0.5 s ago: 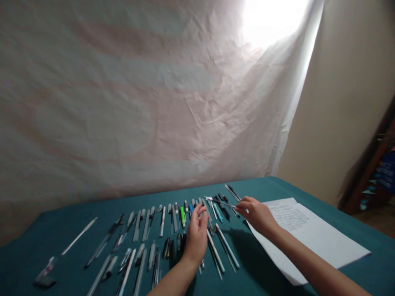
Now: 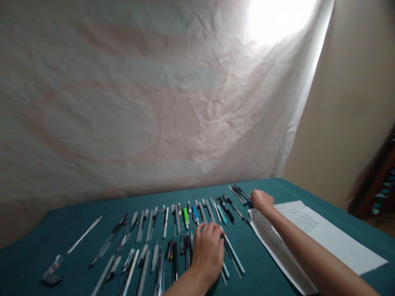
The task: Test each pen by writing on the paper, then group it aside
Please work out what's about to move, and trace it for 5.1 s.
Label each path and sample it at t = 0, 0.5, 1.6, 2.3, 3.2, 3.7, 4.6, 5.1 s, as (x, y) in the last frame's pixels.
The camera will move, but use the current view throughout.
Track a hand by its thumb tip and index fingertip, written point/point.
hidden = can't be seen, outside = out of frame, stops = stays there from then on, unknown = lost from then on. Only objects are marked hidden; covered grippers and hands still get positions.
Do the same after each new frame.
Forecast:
pale blue pen: (233, 253) (233, 253) (234, 242) (231, 233) (224, 233) (223, 234) (220, 229) (217, 236)
left hand: (220, 242)/(228, 237) (216, 238)/(225, 232) (217, 235)/(223, 230) (226, 227)/(225, 223) (189, 202)/(190, 204) (194, 201)/(194, 202) (215, 218)/(217, 219) (214, 221)/(216, 220)
right hand: (250, 198)/(254, 199) (246, 197)/(250, 200) (244, 254)/(239, 246) (235, 245)/(234, 246) (233, 248)/(229, 250) (233, 248)/(229, 252) (230, 235)/(226, 239) (228, 239)/(218, 237)

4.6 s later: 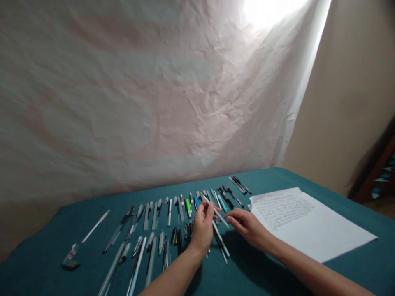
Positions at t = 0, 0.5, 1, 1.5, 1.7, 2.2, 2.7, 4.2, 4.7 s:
pale blue pen: (218, 214) (216, 220) (218, 223) (227, 222) (230, 223) (230, 223) (230, 222) (229, 216) (231, 221)
left hand: (214, 205)/(216, 207) (213, 207)/(216, 208) (217, 210)/(219, 211) (230, 221)/(232, 221) (233, 225)/(234, 225) (233, 224)/(235, 225) (232, 223)/(235, 224) (233, 219)/(234, 219) (234, 220)/(236, 221)
right hand: (228, 219)/(225, 224) (228, 224)/(218, 223) (229, 226)/(227, 231) (236, 204)/(233, 203) (239, 200)/(237, 198) (236, 206)/(230, 201) (234, 209)/(230, 208) (235, 206)/(230, 207) (233, 209)/(233, 209)

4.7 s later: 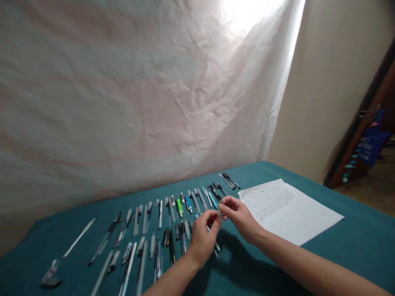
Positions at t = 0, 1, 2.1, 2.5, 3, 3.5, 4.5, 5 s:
pale blue pen: (219, 218) (218, 213) (245, 198) (279, 202) (284, 207) stops
left hand: (222, 217)/(224, 218) (222, 218)/(224, 220) (224, 221)/(231, 228) (264, 245)/(261, 230) (277, 255)/(271, 235) stops
right hand: (221, 207)/(220, 206) (222, 203)/(216, 204) (236, 197)/(230, 192) (263, 207)/(262, 210) (269, 211)/(272, 217) stops

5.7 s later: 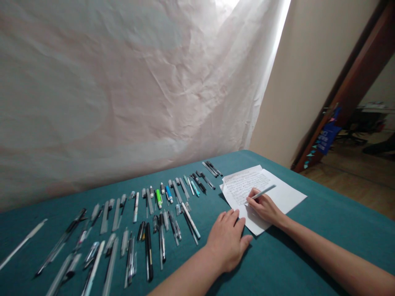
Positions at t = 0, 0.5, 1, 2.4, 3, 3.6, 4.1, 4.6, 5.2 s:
pale blue pen: (260, 193) (261, 194) (262, 192) hidden hidden hidden hidden (154, 203) (210, 163)
left hand: (254, 238)/(249, 220) (254, 238)/(249, 220) (254, 240)/(248, 221) (197, 202)/(198, 194) (196, 185)/(197, 182) (202, 188)/(201, 187) (203, 190)/(201, 188) (184, 183)/(183, 185) (208, 210)/(209, 208)
right hand: (249, 199)/(251, 203) (249, 198)/(251, 203) (249, 196)/(251, 202) (210, 206)/(209, 204) (212, 214)/(204, 207) (213, 211)/(203, 207) (213, 211)/(201, 208) (210, 203)/(207, 202) (220, 169)/(222, 173)

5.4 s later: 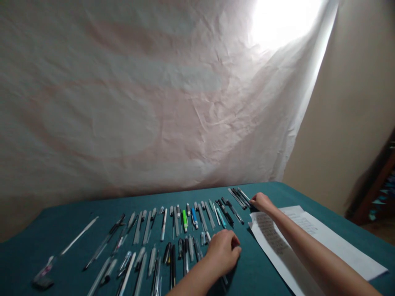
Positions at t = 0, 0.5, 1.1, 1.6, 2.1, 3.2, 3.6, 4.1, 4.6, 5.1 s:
clear pen with black grip: (235, 212) (235, 212) (232, 207) (235, 203) (234, 211) (240, 220) stops
left hand: (239, 250)/(240, 247) (239, 250)/(240, 247) (239, 251)/(240, 248) (236, 232)/(234, 227) (238, 230)/(240, 230) (240, 234)/(243, 233) stops
right hand: (251, 201)/(252, 205) (250, 201)/(250, 203) (234, 210)/(234, 204) (235, 208)/(233, 209) (232, 211)/(235, 213) (245, 193)/(242, 200) (228, 203)/(227, 204) (228, 200)/(226, 200) (232, 206)/(228, 206) (249, 194)/(244, 190)

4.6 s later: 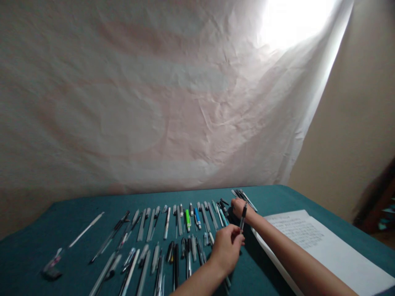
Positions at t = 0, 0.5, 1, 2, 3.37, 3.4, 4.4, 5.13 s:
clear pen with black grip: (243, 220) (243, 222) (243, 221) (244, 219) (245, 220) (245, 220) (245, 217) (265, 237)
left hand: (243, 236)/(246, 234) (243, 237)/(247, 237) (243, 235)/(247, 235) (244, 235)/(247, 233) (247, 235)/(249, 233) (247, 235)/(249, 233) (248, 235)/(247, 235) (270, 251)/(271, 255)
right hand: (235, 208)/(231, 208) (254, 196)/(249, 192) (250, 200)/(245, 195) (248, 202)/(245, 195) (249, 201)/(245, 203) (249, 201)/(245, 203) (250, 200)/(242, 202) (266, 227)/(256, 220)

